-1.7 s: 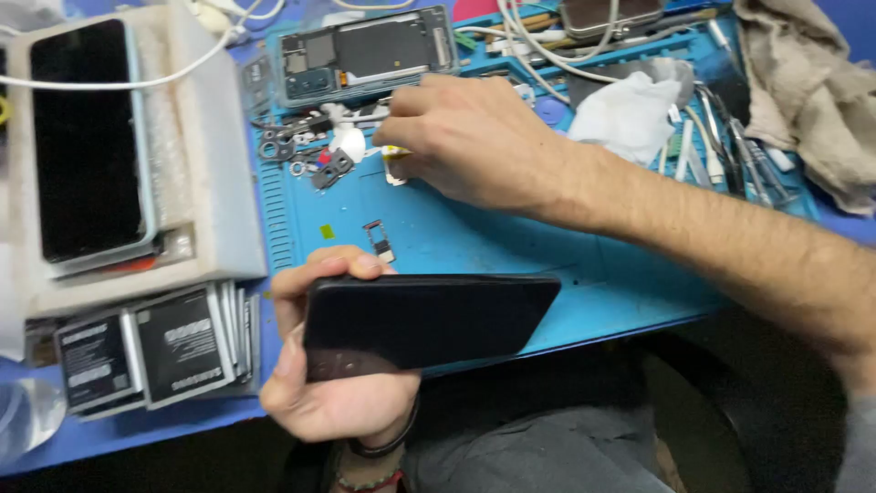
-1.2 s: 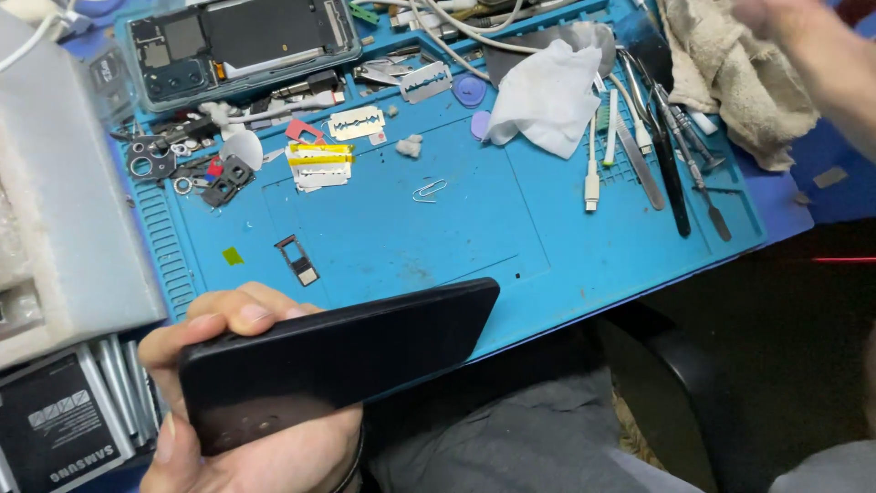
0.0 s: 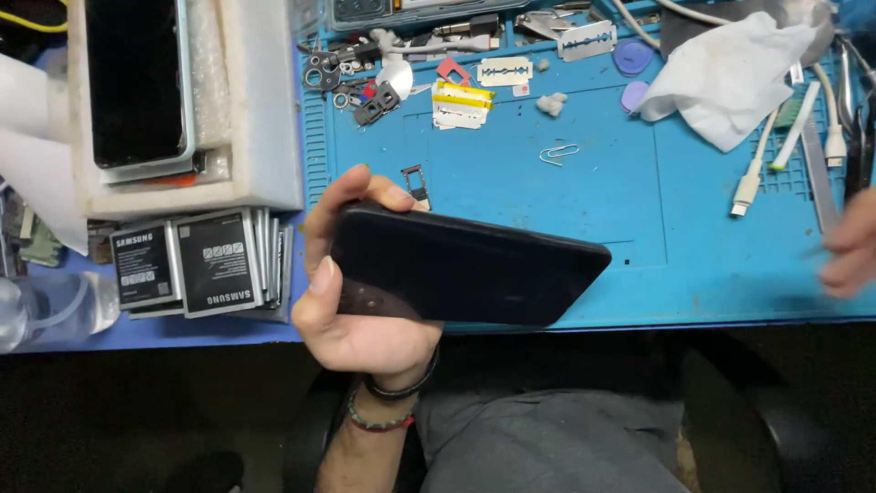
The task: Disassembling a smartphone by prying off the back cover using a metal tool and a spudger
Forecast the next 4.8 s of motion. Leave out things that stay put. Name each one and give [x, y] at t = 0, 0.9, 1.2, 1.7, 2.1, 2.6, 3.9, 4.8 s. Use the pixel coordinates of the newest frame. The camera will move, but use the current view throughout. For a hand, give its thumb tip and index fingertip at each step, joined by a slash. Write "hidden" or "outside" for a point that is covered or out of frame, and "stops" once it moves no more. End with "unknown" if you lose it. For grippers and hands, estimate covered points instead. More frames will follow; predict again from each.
dark blue Samsung smartphone: [458, 270] [446, 262] [441, 261] [436, 260] [432, 268] [419, 270] [481, 279] [535, 291]
metal spudger with flat blade: [829, 246] [689, 245] [686, 213] [653, 177] [612, 155] [606, 158] [664, 126] [682, 123]
left hand: [327, 270]/[359, 184] [312, 272]/[377, 209] [314, 267]/[376, 211] [320, 260]/[381, 203] [324, 256]/[386, 198] [321, 250]/[383, 192] [380, 196]/[462, 145] [425, 188]/[494, 158]
right hand: [838, 216]/[770, 226] [667, 248]/[644, 243] [645, 202]/[605, 243] [596, 182]/[599, 167] [533, 172]/[557, 147] [524, 175]/[550, 147] [590, 137]/[619, 126] [587, 128]/[623, 124]

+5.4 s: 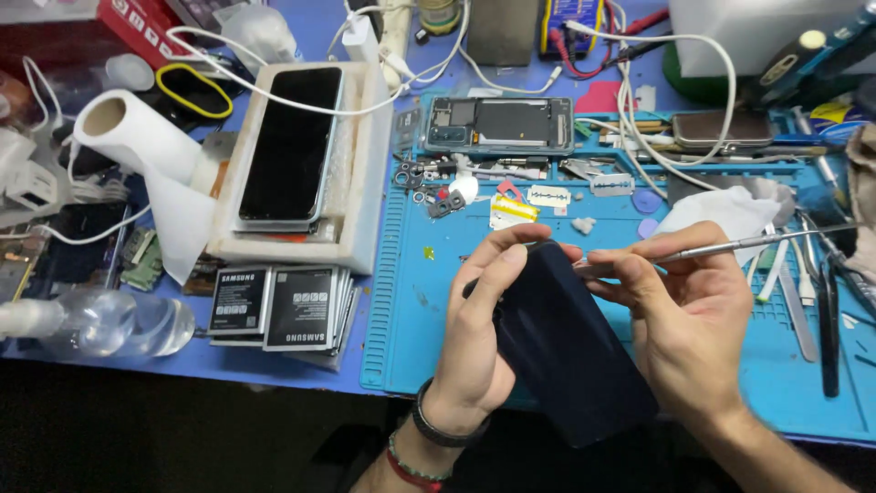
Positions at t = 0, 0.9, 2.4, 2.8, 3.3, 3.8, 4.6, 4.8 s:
dark blue Samsung smartphone: [568, 342] [566, 358] [522, 320] [539, 316] [535, 316] [546, 343] [542, 316] [550, 317]
metal spudger with flat blade: [725, 246] [701, 279] [761, 290] [710, 286] [712, 323] [694, 272] [769, 269] [778, 282]
left hand: [522, 252]/[545, 236] [515, 242]/[514, 258] [441, 228]/[449, 236] [466, 240]/[466, 246] [470, 244]/[469, 249] [506, 257]/[504, 261] [574, 194]/[569, 165] [556, 186]/[569, 144]
right hand: [622, 254]/[644, 253] [595, 259]/[631, 265] [680, 266]/[656, 276] [622, 273]/[659, 275] [624, 290]/[641, 311] [613, 266]/[622, 263] [712, 256]/[722, 249] [712, 266]/[723, 262]

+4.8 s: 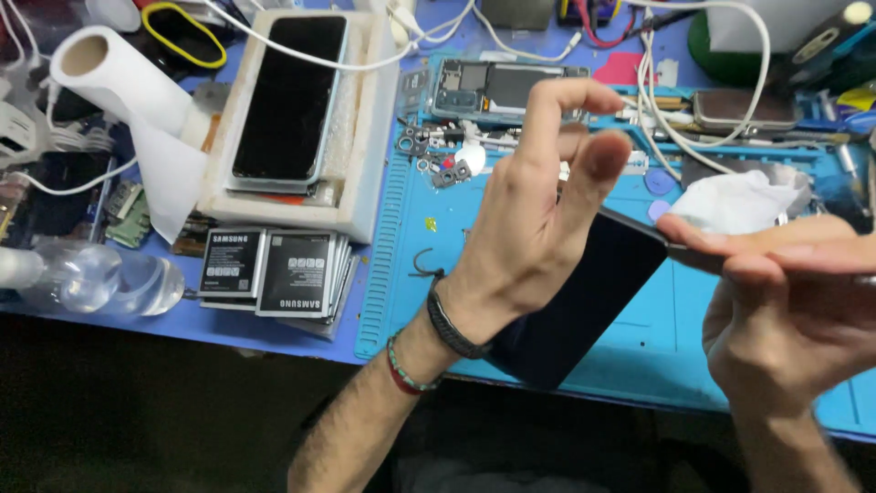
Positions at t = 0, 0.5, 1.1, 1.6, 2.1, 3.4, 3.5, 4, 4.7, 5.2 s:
dark blue Samsung smartphone: [580, 299] [595, 273] [623, 281] [618, 282] [609, 286] [534, 318] [536, 315] [548, 307] [541, 302] [540, 303]
metal spudger with flat blade: [821, 274] [850, 289] [841, 357] [809, 365] [812, 363] [748, 339] [757, 344] [739, 347] [740, 352] [735, 329]
left hand: [610, 153]/[612, 112] [660, 320]/[568, 160] [709, 311]/[634, 156] [713, 322]/[650, 160] [710, 322]/[655, 175] [617, 350]/[592, 248] [616, 350]/[587, 247] [623, 342]/[593, 246] [621, 341]/[589, 239] [620, 341]/[586, 236]
right hand: [751, 254]/[759, 250] [758, 248]/[746, 272] [790, 285]/[741, 312] [755, 323]/[720, 288] [779, 323]/[732, 295] [656, 342]/[679, 339] [660, 343]/[686, 347] [670, 337]/[703, 336] [665, 328]/[676, 346] [668, 321]/[691, 324]

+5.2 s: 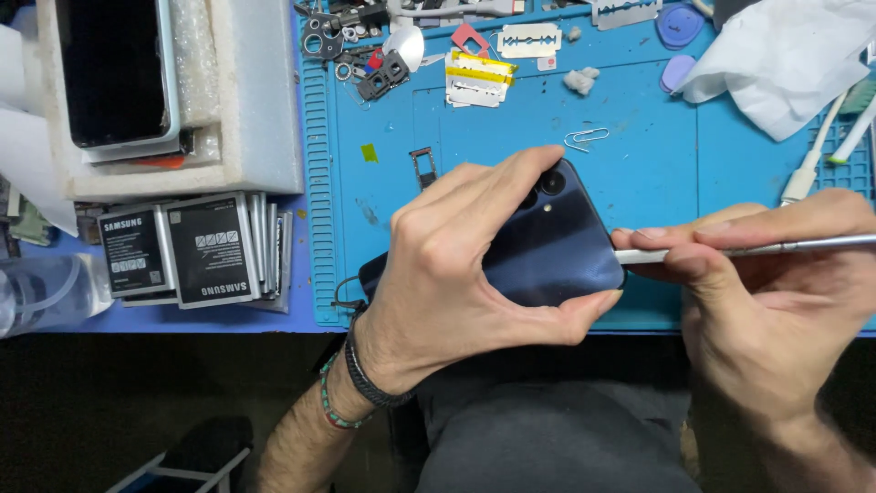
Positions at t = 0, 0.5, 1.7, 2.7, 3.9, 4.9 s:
dark blue Samsung smartphone: [498, 255] [502, 267] [506, 255] [503, 262] [508, 276] [518, 278]
metal spudger with flat blade: [783, 248] [789, 267] [807, 278] [790, 303] [715, 376] [666, 369]
left hand: [613, 288]/[553, 150] [613, 297]/[564, 167] [620, 288]/[570, 163] [626, 310]/[579, 194] [626, 294]/[583, 212] [633, 313]/[593, 197]
right hand: [683, 246]/[717, 244] [687, 265]/[725, 263] [717, 241]/[715, 262] [752, 226]/[770, 260] [703, 423]/[714, 369] [646, 360]/[636, 339]

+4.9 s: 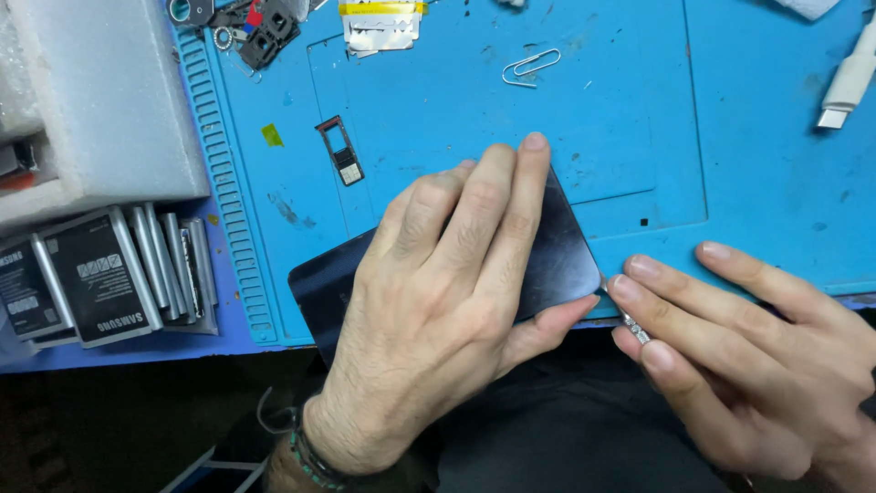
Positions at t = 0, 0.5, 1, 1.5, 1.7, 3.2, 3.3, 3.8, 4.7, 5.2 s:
dark blue Samsung smartphone: [446, 267] [441, 276] [433, 287] [440, 285] [440, 285] [435, 280] [433, 285] [430, 290] [427, 287] [426, 296]
metal spudger with flat blade: [664, 364] [674, 368] [700, 378] [753, 380] [733, 387] [725, 341] [734, 348] [712, 370] [690, 355] [680, 359]
left hand: [604, 297]/[532, 145] [592, 304]/[535, 163] [579, 351]/[555, 195] [585, 361]/[566, 206] [588, 368]/[566, 207] [563, 377]/[562, 225] [564, 391]/[563, 228] [568, 387]/[561, 230] [562, 372]/[576, 268] [552, 376]/[565, 283]
right hand: [638, 353]/[621, 328] [662, 391]/[648, 363] [715, 391]/[648, 348] [760, 421]/[747, 391] [722, 418]/[712, 390] [726, 397]/[700, 350] [735, 389]/[741, 355] [677, 380]/[665, 348] [683, 385]/[659, 344] [694, 398]/[651, 353]

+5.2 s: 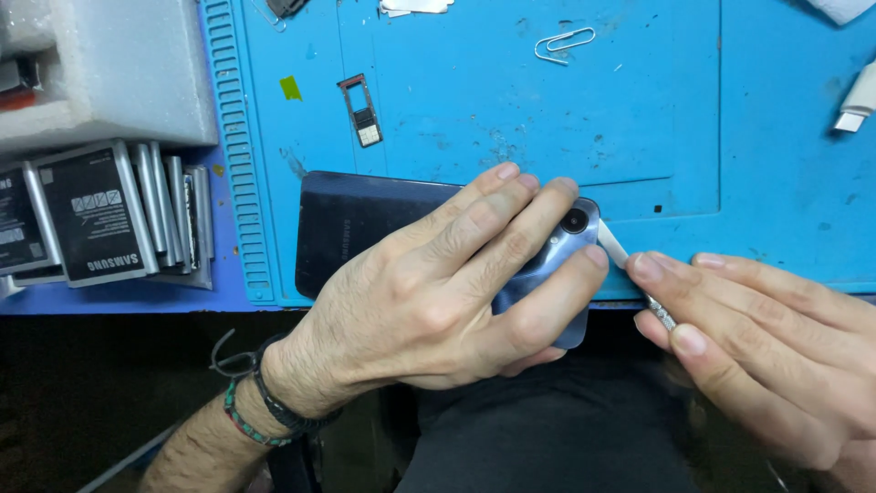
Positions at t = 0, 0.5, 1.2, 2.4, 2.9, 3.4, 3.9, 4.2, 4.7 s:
dark blue Samsung smartphone: [448, 256] [434, 265] [438, 256] [416, 260] stops
metal spudger with flat blade: [687, 345] [724, 349] [705, 344] [687, 350] [659, 353] [694, 349] [680, 346] [663, 353] [674, 345]
left hand: [571, 344]/[591, 253] [546, 376]/[581, 255] [559, 303]/[590, 258] [521, 381]/[578, 253] [525, 370]/[570, 250] [526, 365]/[558, 267] [536, 368]/[562, 262] [546, 365]/[543, 276] [533, 371]/[550, 252]
right hand: [695, 385]/[662, 335] [716, 385]/[715, 338] [695, 381]/[677, 326] [673, 377]/[666, 335] [672, 395]/[632, 345] [680, 384]/[678, 344] [677, 378]/[646, 325] [671, 386]/[642, 336] [672, 375]/[631, 321]

